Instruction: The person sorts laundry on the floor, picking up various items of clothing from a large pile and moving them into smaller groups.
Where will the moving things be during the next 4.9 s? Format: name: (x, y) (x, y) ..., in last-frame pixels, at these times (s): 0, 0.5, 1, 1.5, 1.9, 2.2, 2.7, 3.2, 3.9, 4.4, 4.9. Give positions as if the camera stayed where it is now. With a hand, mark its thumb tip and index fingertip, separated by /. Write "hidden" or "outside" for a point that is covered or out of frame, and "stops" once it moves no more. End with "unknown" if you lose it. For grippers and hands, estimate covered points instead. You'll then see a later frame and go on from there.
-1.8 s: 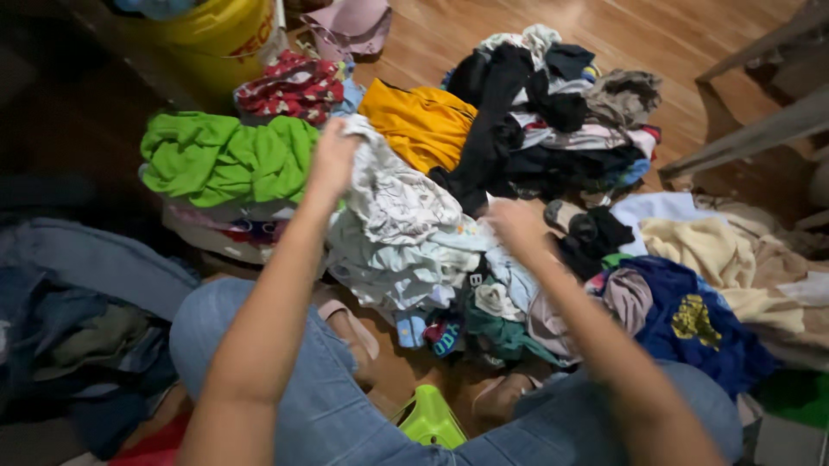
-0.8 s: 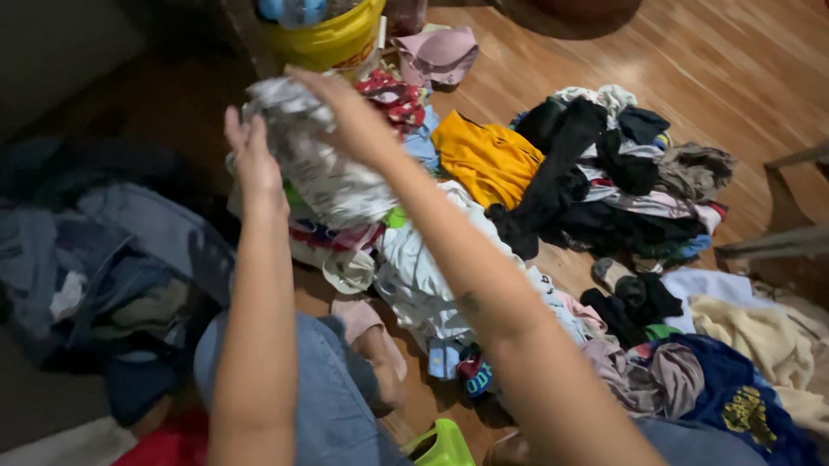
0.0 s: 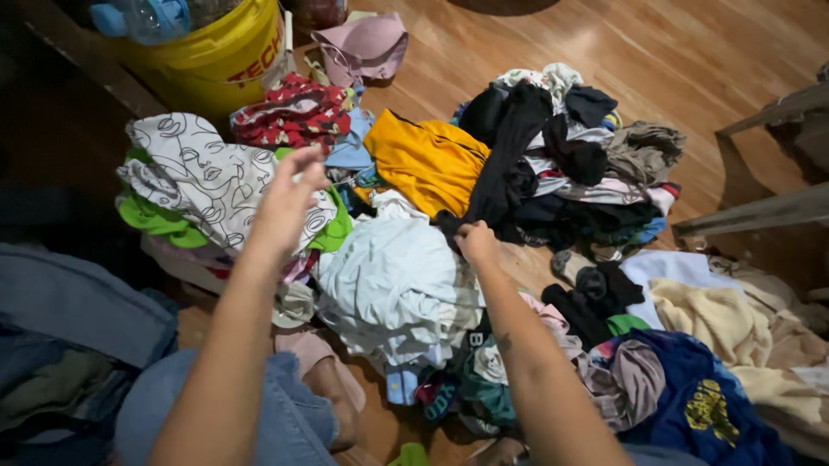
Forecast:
black T-shirt with yellow print: (503, 162) (511, 216) (529, 235) (531, 245) (531, 249) (605, 239) (495, 264) (526, 240) (533, 270) (526, 273) (527, 210)
left hand: (317, 171)/(321, 156) (516, 220)/(507, 191) (511, 203)/(496, 206) (512, 196)/(505, 195) (558, 253)/(549, 218) (500, 286)/(494, 268) (513, 201)/(516, 221) (478, 168)/(476, 175) (535, 260)/(533, 257) (525, 254)/(528, 257) (486, 169)/(438, 142)
right hand: (457, 233)/(468, 223) (548, 206)/(540, 184) (614, 231)/(613, 222) (601, 225)/(593, 212) (570, 252)/(554, 237) (766, 234)/(740, 203) (530, 286)/(541, 259) (604, 243)/(615, 230) (591, 245)/(590, 231) (575, 245)/(565, 240) (668, 236)/(660, 213)

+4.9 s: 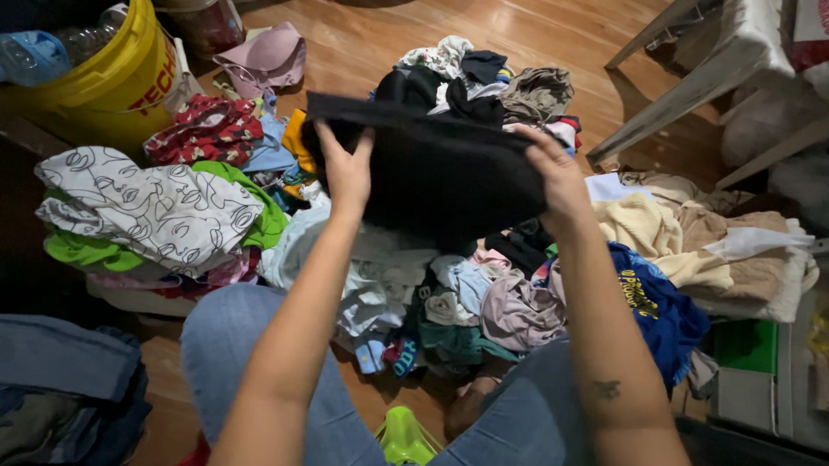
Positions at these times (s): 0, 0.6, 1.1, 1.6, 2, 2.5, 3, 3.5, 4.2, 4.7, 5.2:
black T-shirt with yellow print: (434, 168) (420, 204) (439, 199) (564, 228) (703, 262) (631, 268) (86, 229) (102, 242) (119, 200) stops
navy, red and light gray garment: (551, 132) (551, 132) (551, 132) (551, 132) (551, 132) (551, 132) (551, 132) (551, 132) (551, 132) (440, 140) (443, 137)
left hand: (371, 139)/(322, 127) (410, 183)/(415, 183) (431, 181)/(439, 170) (513, 213)/(521, 217) (536, 118)/(574, 135) (516, 127)/(559, 140) outside/(62, 94) (156, 279)/(137, 234) (272, 162)/(268, 166) (362, 193)/(362, 182) (409, 142)/(422, 144)
right hand: (526, 151)/(516, 134) (456, 178)/(466, 147) (471, 176)/(455, 176) (683, 159)/(641, 153) outside (683, 232)/(687, 239) (276, 115)/(279, 120) (207, 278)/(185, 242) (384, 159)/(387, 151) (416, 179)/(420, 177) (443, 178)/(443, 153)

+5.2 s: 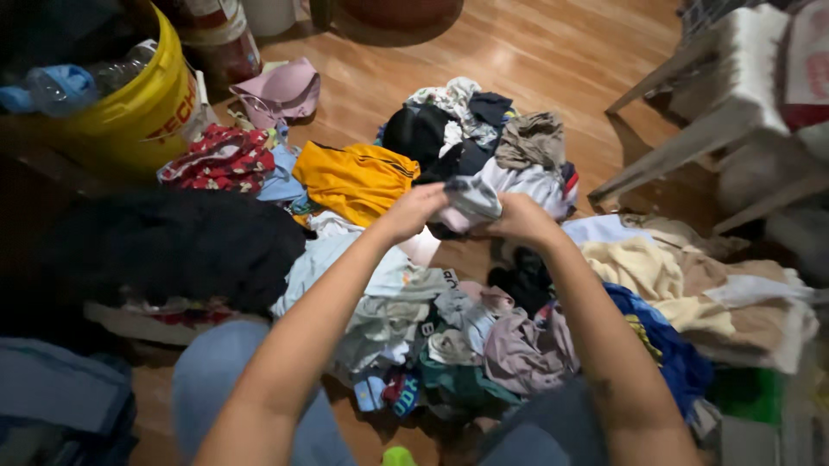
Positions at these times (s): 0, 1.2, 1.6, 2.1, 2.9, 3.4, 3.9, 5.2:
navy, red and light gray garment: (499, 197) (438, 250) (441, 248) (444, 246) (439, 253) (428, 251) (429, 252) (425, 214)
left hand: (444, 198)/(455, 200) (438, 215)/(437, 216) (438, 212)/(434, 219) (433, 212)/(432, 217) (441, 241)/(451, 246) (441, 222)/(452, 229) (438, 226)/(443, 220) (429, 185)/(445, 179)
right hand: (477, 232)/(475, 209) (445, 222)/(449, 220) (444, 223)/(448, 219) (476, 207)/(471, 212) (455, 239)/(443, 236) (460, 231)/(456, 216) (422, 253)/(414, 237) (415, 256)/(419, 254)

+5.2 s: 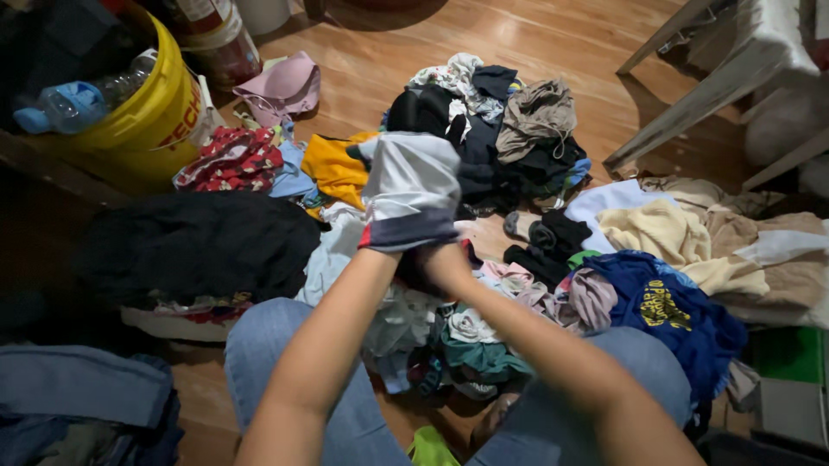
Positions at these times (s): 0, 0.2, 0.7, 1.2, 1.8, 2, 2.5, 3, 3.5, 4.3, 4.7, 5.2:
navy, red and light gray garment: (412, 201) (440, 197) (489, 240) (460, 232) (695, 258) (779, 280) (677, 330) (700, 298) stops
taupe drawstring garment: (536, 118) (536, 118) (536, 118) (536, 118) (536, 118) (536, 118) (536, 118) (536, 118) (536, 118) (536, 118) (525, 171) (463, 218)
left hand: (419, 164)/(436, 156) (381, 159)/(397, 154) (407, 246)/(406, 248) (368, 149)/(367, 126) (715, 190)/(710, 172) (816, 179)/(822, 176) (569, 230)/(572, 227) (511, 254)/(513, 253) (478, 311)/(473, 292) (472, 260)/(465, 264) (460, 217)/(467, 224) (480, 195)/(487, 200)
right hand: (414, 238)/(419, 235) (508, 183)/(511, 185) (566, 202)/(566, 206) (537, 222)/(527, 223) (569, 277)/(629, 251) (668, 269)/(690, 264) (705, 345)/(736, 337) (636, 335)/(642, 338) (543, 303)/(542, 274) (534, 178)/(556, 150) (477, 202)/(476, 192) (492, 214)/(484, 179)

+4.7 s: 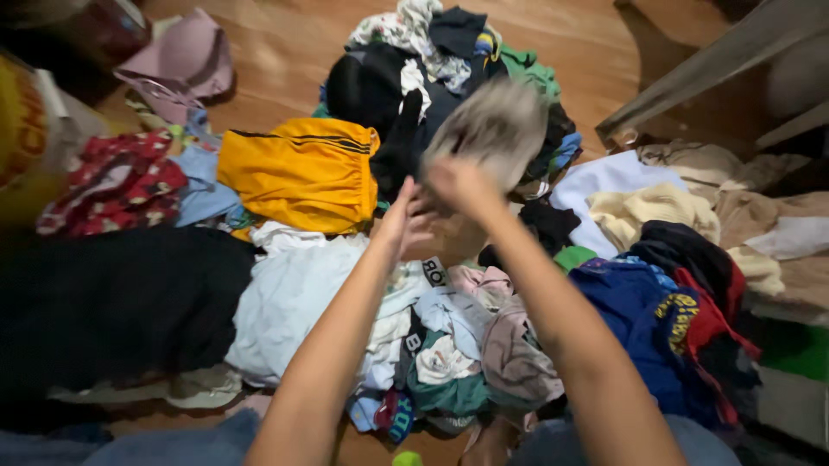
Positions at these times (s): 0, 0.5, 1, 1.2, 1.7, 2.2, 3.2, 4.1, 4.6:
taupe drawstring garment: (490, 136) (405, 236) (406, 251) (411, 232) (404, 229) (339, 196) (161, 37) stops
black sock: (400, 136) (400, 136) (400, 136) (400, 136) (400, 136) (394, 131) (386, 125) (494, 216) (519, 207)
black shorts with maroon waistband: (547, 140) (547, 140) (547, 140) (547, 140) (547, 140) (547, 140) (547, 140) (547, 140) (473, 105)
left hand: (418, 196)/(429, 200) (421, 198)/(434, 198) (390, 216)/(386, 201) (361, 205)/(421, 223) (389, 223)/(384, 203) (248, 190)/(248, 178) (261, 204)/(253, 186) (307, 204)/(297, 185) (330, 209)/(321, 191)
right hand: (434, 181)/(432, 167) (445, 208)/(430, 168) (442, 168)/(403, 180) (435, 195)/(418, 186) (437, 217)/(427, 191) (322, 150)/(303, 130) (380, 148)/(389, 129) (496, 168)/(497, 163) (478, 136)/(473, 134)

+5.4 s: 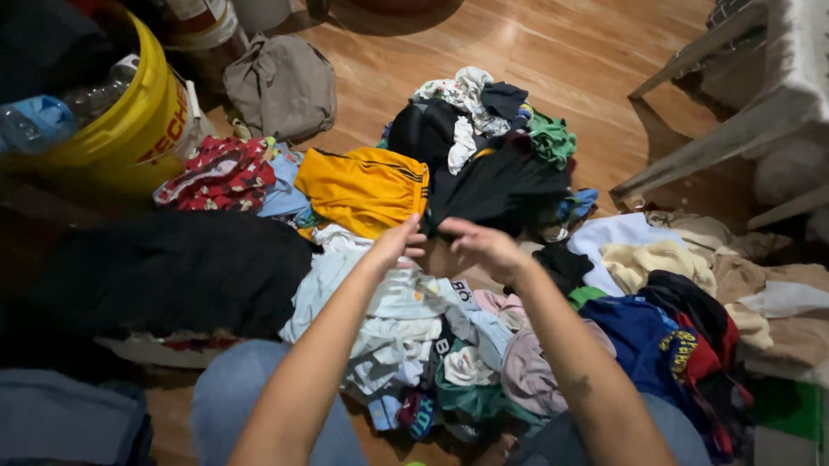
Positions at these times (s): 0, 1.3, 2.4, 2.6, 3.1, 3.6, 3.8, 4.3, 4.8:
black shorts with maroon waistband: (499, 192) (382, 284) (680, 363) (760, 403) (659, 372) (654, 342) stops
blue underwear with green trim: (578, 205) (578, 205) (578, 205) (578, 205) (578, 205) (578, 205) (578, 205) (560, 211) (501, 209)
left hand: (417, 222)/(421, 231) (409, 245)/(408, 211) (597, 238)/(612, 227) (724, 301)/(716, 283) (572, 362)/(573, 321) (465, 295)/(456, 275) (441, 288)/(435, 276) (447, 287)/(442, 283) (499, 232)/(479, 202)
right hand: (461, 241)/(443, 227) (413, 255)/(422, 214) (757, 314)/(739, 277) outside (711, 350)/(716, 332) (552, 266)/(551, 254) (539, 238)/(545, 223) (558, 234)/(553, 225) (534, 200)/(517, 185)

